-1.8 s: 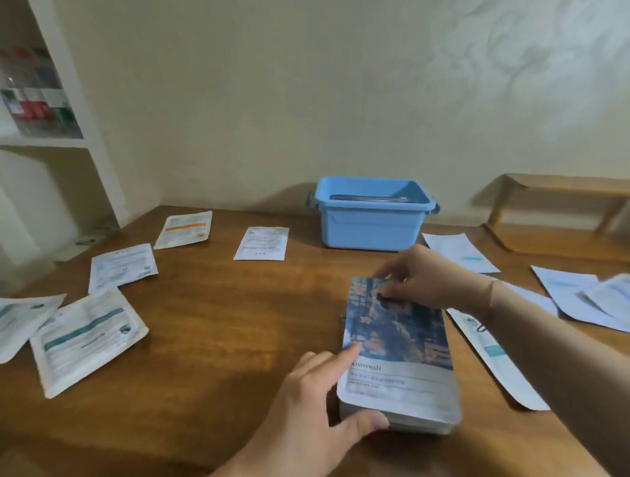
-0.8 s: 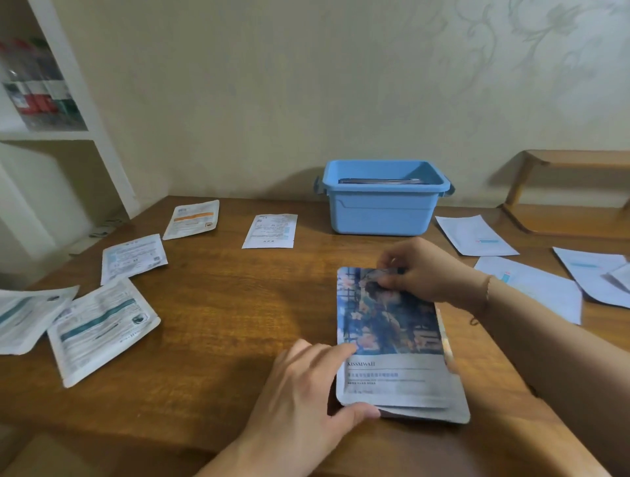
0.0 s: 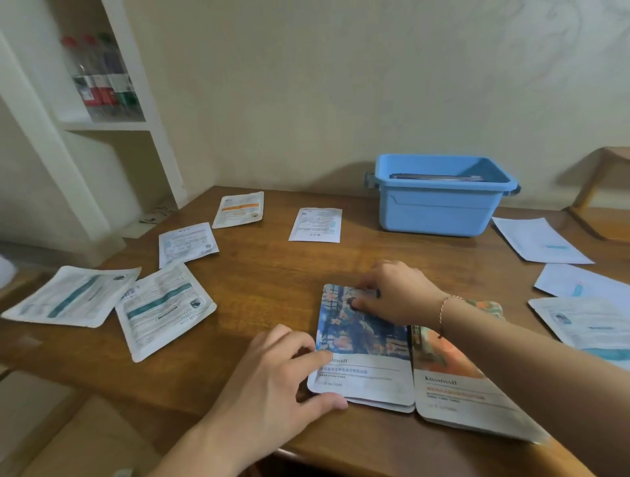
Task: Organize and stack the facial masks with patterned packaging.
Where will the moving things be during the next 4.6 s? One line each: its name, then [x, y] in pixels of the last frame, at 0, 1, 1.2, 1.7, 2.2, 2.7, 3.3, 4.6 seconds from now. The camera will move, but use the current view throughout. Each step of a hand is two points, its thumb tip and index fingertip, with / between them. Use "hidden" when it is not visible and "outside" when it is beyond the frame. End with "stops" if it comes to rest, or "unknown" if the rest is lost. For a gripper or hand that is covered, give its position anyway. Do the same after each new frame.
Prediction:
small stack of blue patterned mask packets: [364, 344] [361, 324] stops
green patterned mask packet: [164, 308] [142, 300] [139, 303] [224, 271] [497, 311] [598, 388] [600, 389] [587, 360]
green patterned mask packet: [591, 334] [591, 334] [591, 334] [591, 334] [591, 334] [591, 334] [591, 334] outside
left hand: [352, 401]/[337, 357] [170, 331]/[177, 306] [163, 334]/[142, 283] [200, 304]/[203, 287] [483, 376]/[471, 314] outside/[595, 425] outside/[544, 449] outside
right hand: [348, 299]/[355, 296] [182, 325]/[169, 328] [170, 305]/[160, 306] [242, 227]/[237, 227] [483, 258]/[480, 241] [565, 329]/[552, 309] [575, 326]/[566, 308] outside

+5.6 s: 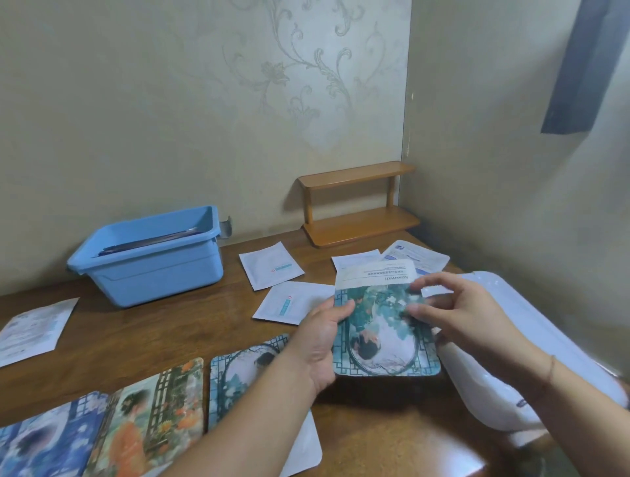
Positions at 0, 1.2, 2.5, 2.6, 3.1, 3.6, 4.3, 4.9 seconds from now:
green patterned mask packet: [382, 320] [305, 340] [268, 402] stops
blue patterned mask packet: [415, 259] [415, 259] [415, 259] [415, 259] [409, 268] [392, 260] [425, 247] [416, 256]
left hand: [359, 304]/[371, 296] [255, 310]/[256, 294] [335, 279]/[333, 283] [356, 270]/[353, 275] [375, 267]/[368, 262] [359, 255]/[359, 254] [436, 261]/[421, 250] [392, 263]/[397, 266]
right hand: [403, 304]/[408, 292] [322, 352]/[316, 368] [367, 289]/[374, 277] [397, 264]/[400, 258] [435, 257]/[447, 255] [422, 246]/[427, 246] [425, 232]/[421, 232] [436, 225]/[427, 222]

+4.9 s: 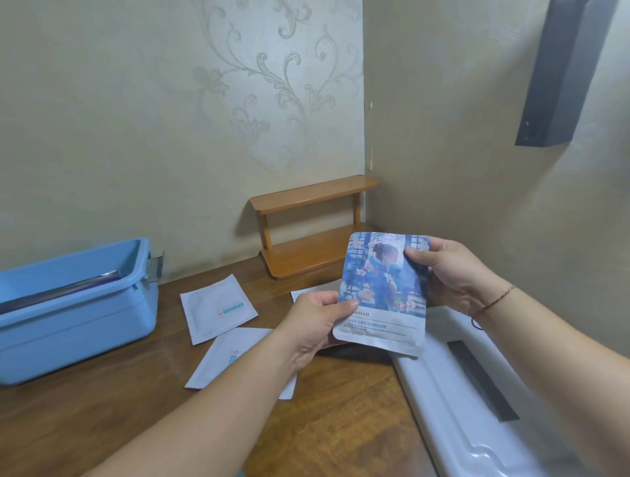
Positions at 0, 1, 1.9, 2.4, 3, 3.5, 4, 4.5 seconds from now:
blue patterned mask packet: [384, 292] outside outside stops
left hand: [356, 302]/[363, 305] outside unknown
right hand: [405, 253]/[394, 249] outside outside unknown

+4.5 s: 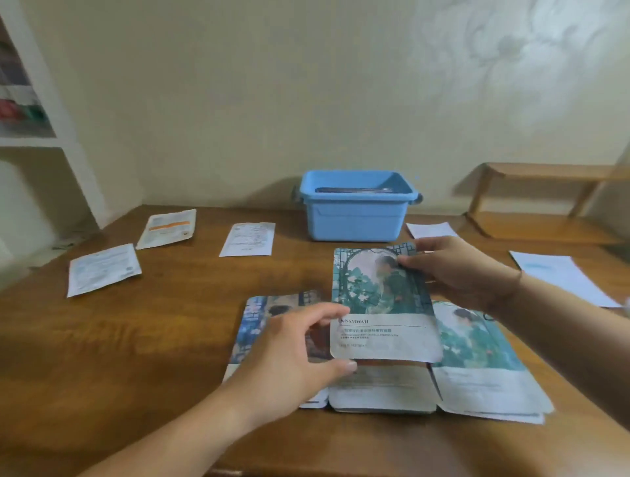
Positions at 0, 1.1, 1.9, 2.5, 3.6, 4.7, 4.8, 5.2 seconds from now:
green patterned mask packet: [384, 303] [488, 358] hidden hidden hidden [483, 371] stops
orange patterned mask packet: [167, 228] [167, 228] [167, 228] [167, 228] [192, 274] [387, 338] [390, 346] [381, 344]
left hand: [358, 361]/[354, 304] [484, 402]/[465, 367] [190, 268]/[187, 257] [168, 255]/[161, 241] [184, 282]/[192, 273] [374, 389]/[353, 316] [377, 396]/[359, 333] [367, 401]/[354, 338]
right hand: [397, 262]/[389, 260] [470, 313]/[466, 293] [213, 259]/[212, 251] [178, 246]/[179, 237] [212, 248]/[205, 249] [399, 302]/[399, 311] [402, 307]/[401, 318] [391, 307]/[386, 301]

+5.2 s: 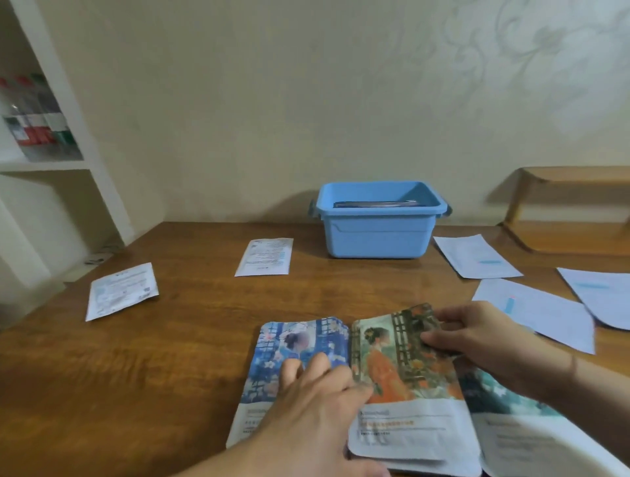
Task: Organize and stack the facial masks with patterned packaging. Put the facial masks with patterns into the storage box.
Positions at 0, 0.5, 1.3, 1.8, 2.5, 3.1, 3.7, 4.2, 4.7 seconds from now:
green patterned mask packet: [532, 428] [532, 428] [529, 388] [521, 389] [481, 199] [375, 158] [375, 206] [375, 214] [376, 214]
orange patterned mask packet: [408, 384] [425, 373] [394, 351] stops
left hand: [394, 461]/[376, 376] [506, 463]/[502, 377] [473, 378]/[504, 357] [481, 426]/[504, 394] [472, 178]/[456, 204] [357, 170]/[359, 158] [376, 207]/[373, 217] [368, 219]/[369, 235] [366, 222]/[374, 234]
right hand: [419, 341]/[412, 333] [496, 300]/[496, 293] [568, 359]/[552, 369] [555, 402]/[555, 384] [483, 193]/[486, 199] [392, 158]/[382, 153] [374, 202]/[373, 212] [379, 212]/[373, 228] [376, 211]/[372, 229]

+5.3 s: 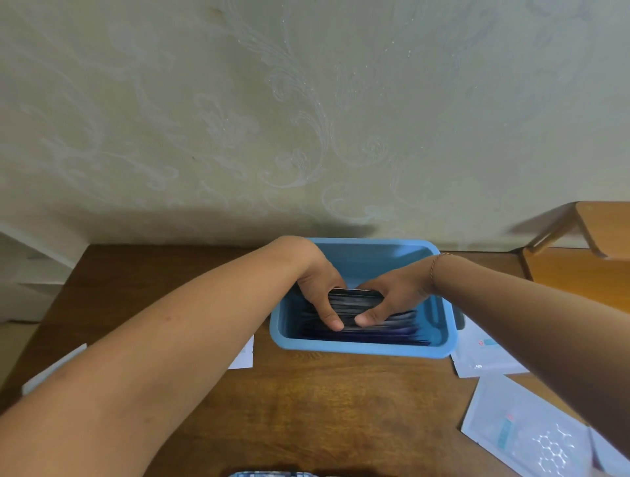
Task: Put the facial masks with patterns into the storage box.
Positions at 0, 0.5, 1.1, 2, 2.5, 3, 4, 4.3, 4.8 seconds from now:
blue patterned mask packet: [271, 474] [271, 474] [271, 474] outside [267, 476] [294, 364] [348, 287] [351, 287] [356, 290]
green patterned mask packet: [354, 294] [351, 295] [342, 314] [342, 314] [342, 314] [342, 314] hidden hidden hidden
left hand: [339, 330]/[344, 311] [326, 332]/[339, 306] [212, 335]/[218, 316] outside outside [266, 390]/[252, 358] [334, 287]/[336, 279] [356, 317]/[350, 284] [355, 329]/[353, 307]
right hand: [351, 325]/[352, 306] [352, 307]/[348, 294] [368, 354]/[361, 336] outside [247, 464]/[263, 418] [290, 414]/[289, 380] [365, 287]/[362, 283] [354, 296]/[346, 282] [343, 302]/[351, 297]

